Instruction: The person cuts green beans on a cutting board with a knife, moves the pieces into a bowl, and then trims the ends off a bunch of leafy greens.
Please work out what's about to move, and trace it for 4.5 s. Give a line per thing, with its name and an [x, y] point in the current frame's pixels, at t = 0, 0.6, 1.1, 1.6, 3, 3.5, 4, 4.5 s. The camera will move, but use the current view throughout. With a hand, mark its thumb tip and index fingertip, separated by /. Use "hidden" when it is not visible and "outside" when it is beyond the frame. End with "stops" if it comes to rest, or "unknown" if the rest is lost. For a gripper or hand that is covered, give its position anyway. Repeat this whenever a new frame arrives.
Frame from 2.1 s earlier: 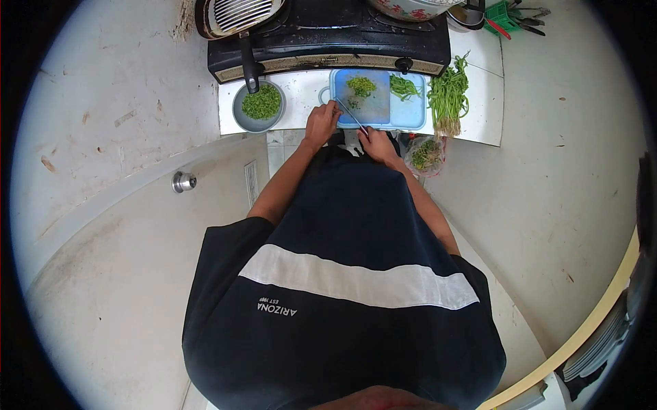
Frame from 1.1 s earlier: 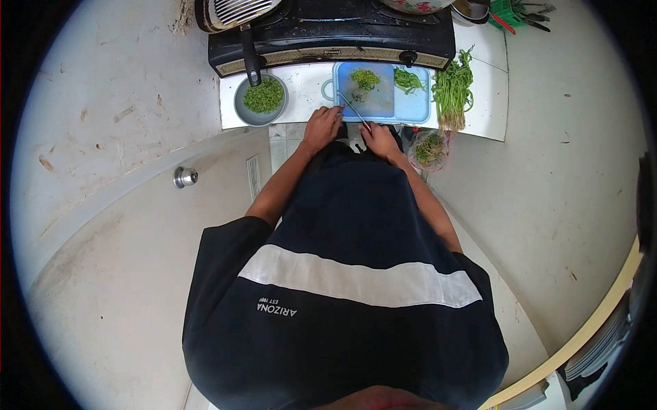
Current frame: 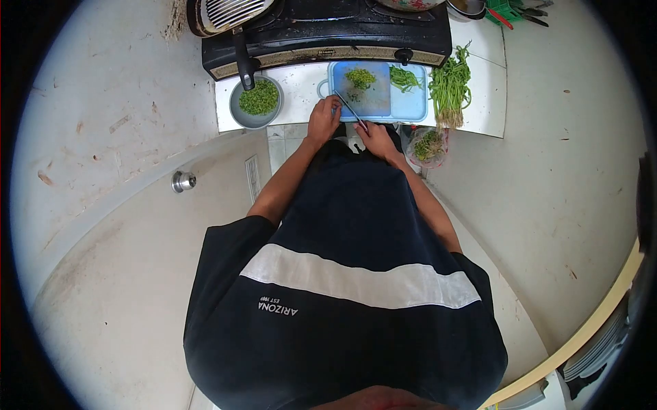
red-handled kitchen knife: [352, 112] [351, 115] [351, 111] [350, 115] [355, 111] [361, 109] [360, 98] [356, 114]
left hand: [339, 108]/[337, 100] [339, 113]/[339, 109] [337, 126]/[340, 106] [334, 128]/[339, 107] [316, 93]/[325, 94] [314, 88]/[326, 90] [305, 92]/[315, 93] [322, 92]/[325, 90]
right hand: [355, 127]/[363, 133] [357, 129]/[365, 132] [355, 127]/[364, 132] [355, 128]/[364, 130] [362, 126]/[372, 127] [366, 124]/[375, 127] [366, 111]/[377, 114] [365, 129]/[375, 126]

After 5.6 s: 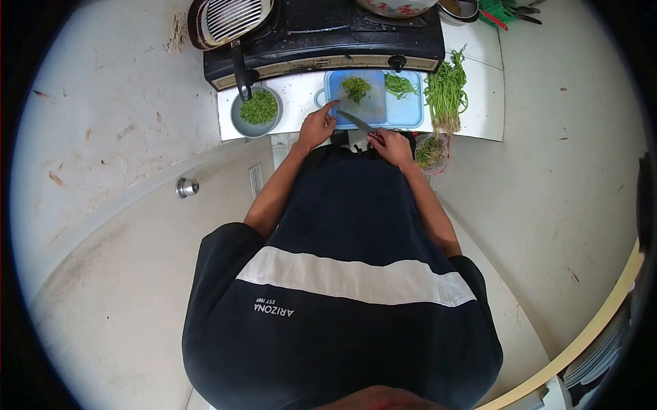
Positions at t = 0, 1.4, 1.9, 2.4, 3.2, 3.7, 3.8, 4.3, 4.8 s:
red-handled kitchen knife: [361, 124] [372, 121] [374, 122] [363, 121] [362, 107] [399, 118] [409, 118] [435, 134] [438, 135]
left hand: [335, 121]/[337, 102] [326, 103]/[326, 99] [348, 101]/[349, 97] [326, 106]/[326, 100] [324, 107]/[325, 98] [375, 101]/[376, 94] [384, 100]/[386, 93] [403, 90]/[407, 86] [412, 93]/[419, 90]
right hand: [370, 138]/[379, 137] [373, 134]/[381, 138] [376, 133]/[383, 138] [369, 136]/[379, 138] [368, 122]/[378, 125] [403, 131]/[409, 136] [414, 134]/[419, 140] [433, 143]/[435, 151] [437, 145]/[438, 154]

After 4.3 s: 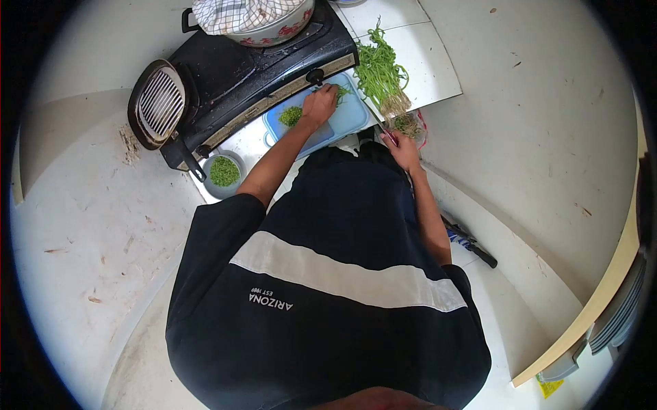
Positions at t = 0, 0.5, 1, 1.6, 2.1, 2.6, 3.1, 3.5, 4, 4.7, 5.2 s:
red-handled kitchen knife: [382, 125] [386, 124] [390, 124] [392, 126] [389, 109] [352, 68] [324, 81] [311, 91] [313, 114] [299, 136] [306, 107]
thin green stem: hidden hidden [342, 85] [336, 91] [334, 93] [342, 96] [323, 110] [314, 121] [314, 142] [305, 163] [302, 139]
left hand: [334, 98]/[336, 92] [344, 95]/[350, 89] [345, 95]/[348, 91] [345, 89]/[345, 88] [337, 85]/[338, 83] [345, 106]/[341, 94] [325, 118]/[321, 107] [315, 127]/[313, 118] [315, 147]/[314, 138] [308, 170]/[305, 154] [296, 149]/[297, 140]
right hand: [382, 135]/[390, 140] [388, 135]/[395, 141] [392, 136]/[400, 141] [393, 134]/[400, 139] [388, 119]/[394, 124] [349, 93]/[349, 94] [326, 109]/[328, 108] [317, 119]/[320, 120] [316, 142]/[319, 143] [310, 163]/[312, 162] [309, 134]/[311, 133]

